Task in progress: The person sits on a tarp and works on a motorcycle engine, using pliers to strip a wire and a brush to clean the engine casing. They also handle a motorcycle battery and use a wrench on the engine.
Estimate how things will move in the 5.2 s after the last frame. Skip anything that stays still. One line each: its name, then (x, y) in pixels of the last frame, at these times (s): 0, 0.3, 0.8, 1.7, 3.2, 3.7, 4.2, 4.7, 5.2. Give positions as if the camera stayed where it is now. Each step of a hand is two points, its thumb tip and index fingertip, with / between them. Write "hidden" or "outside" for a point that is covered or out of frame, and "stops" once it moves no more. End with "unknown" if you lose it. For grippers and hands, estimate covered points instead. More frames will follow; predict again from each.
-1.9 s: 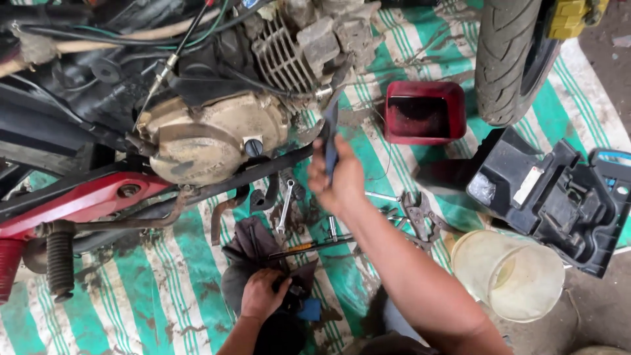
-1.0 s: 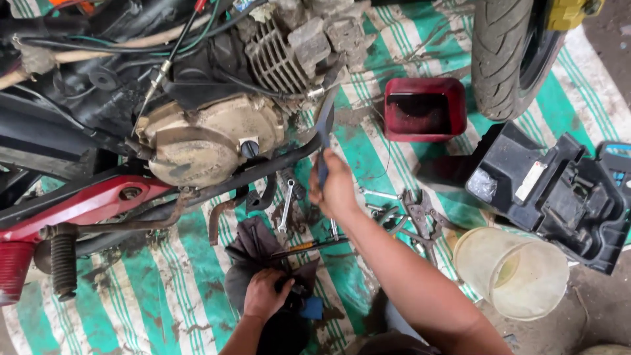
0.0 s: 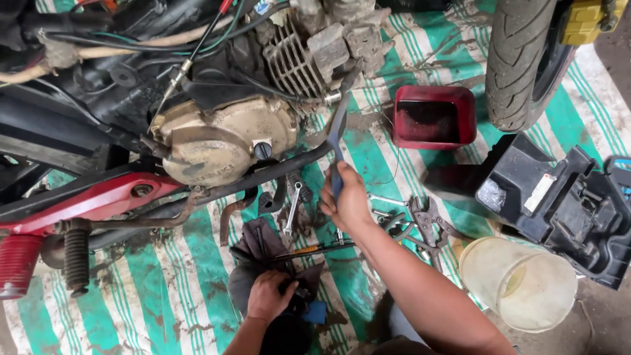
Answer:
wire brush with blue-grey handle: (336, 146) (341, 147) (357, 121) (348, 123) (350, 119) (326, 150) (361, 177) (374, 175) (375, 178)
left hand: (295, 284)/(287, 280) (294, 283)/(287, 279) (292, 281)/(286, 277) (293, 277)/(287, 273) (293, 280)/(286, 277) (287, 275)/(279, 271) (297, 143)/(307, 150) (291, 136)/(291, 145) (293, 136)/(291, 146)
right hand: (344, 163)/(333, 175) (350, 161)/(336, 173) (363, 133)/(352, 142) (357, 128)/(345, 135) (358, 128)/(346, 137) (340, 160)/(327, 173) (358, 192)/(359, 201) (370, 190)/(369, 197) (371, 192)/(371, 199)

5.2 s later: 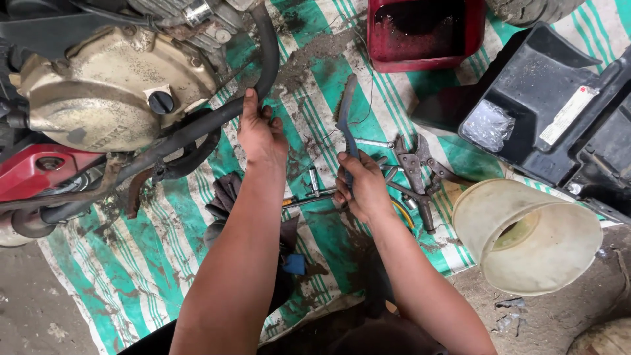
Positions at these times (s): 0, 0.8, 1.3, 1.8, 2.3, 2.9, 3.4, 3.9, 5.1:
wire brush with blue-grey handle: (346, 133) (331, 142) (289, 83) (278, 55) (277, 59) (297, 44) (349, 125) (354, 143) (339, 120)
left hand: (247, 90)/(251, 102) (250, 91)/(252, 100) (250, 92)/(259, 102) (259, 167)/(268, 166) (280, 240)/(271, 222) (280, 234)/(274, 221) (284, 149)/(288, 157) (274, 91)/(279, 98) (260, 91)/(266, 101)
right hand: (340, 153)/(342, 162) (327, 161)/(330, 169) (302, 94)/(281, 114) (282, 58)/(257, 81) (284, 65)/(265, 89) (304, 50)/(289, 74) (344, 139)/(343, 154) (349, 159)/(349, 169) (337, 136)/(330, 148)

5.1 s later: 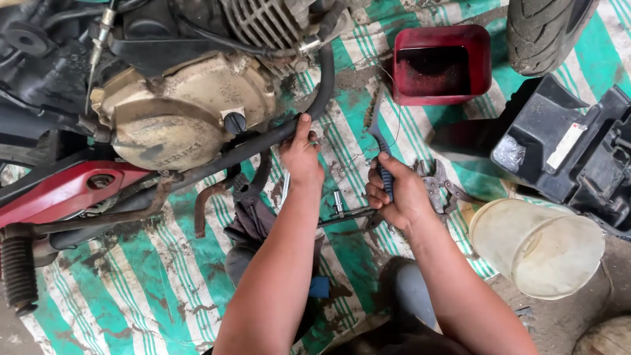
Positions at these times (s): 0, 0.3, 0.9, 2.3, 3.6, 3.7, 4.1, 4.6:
wire brush with blue-grey handle: (380, 140) (360, 121) (320, 83) (356, 194) stops
left hand: (303, 114)/(304, 123) (296, 118)/(299, 125) (301, 123)/(303, 135) (295, 251)/(295, 236) (281, 273)/(274, 269) stops
right hand: (384, 152)/(376, 163) (370, 126)/(354, 141) (332, 89)/(318, 109) (455, 333)/(498, 300) (333, 43)/(333, 39) (332, 44)/(333, 40) (322, 46)/(325, 42) (325, 46)/(326, 43)

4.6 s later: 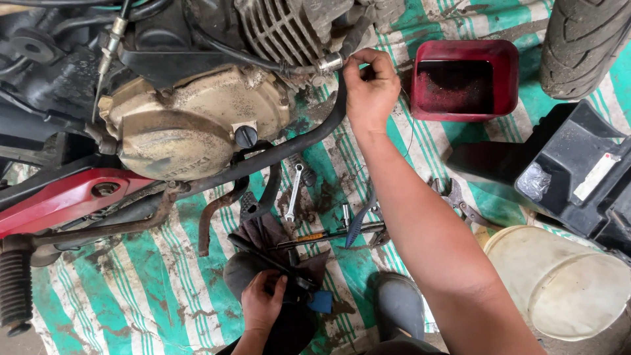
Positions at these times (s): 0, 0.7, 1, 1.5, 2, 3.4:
right hand: (351, 61)/(353, 58) (364, 65)/(352, 68) (364, 64)/(347, 73) (360, 85)/(343, 87) (360, 78)/(340, 81) (354, 64)/(342, 63)

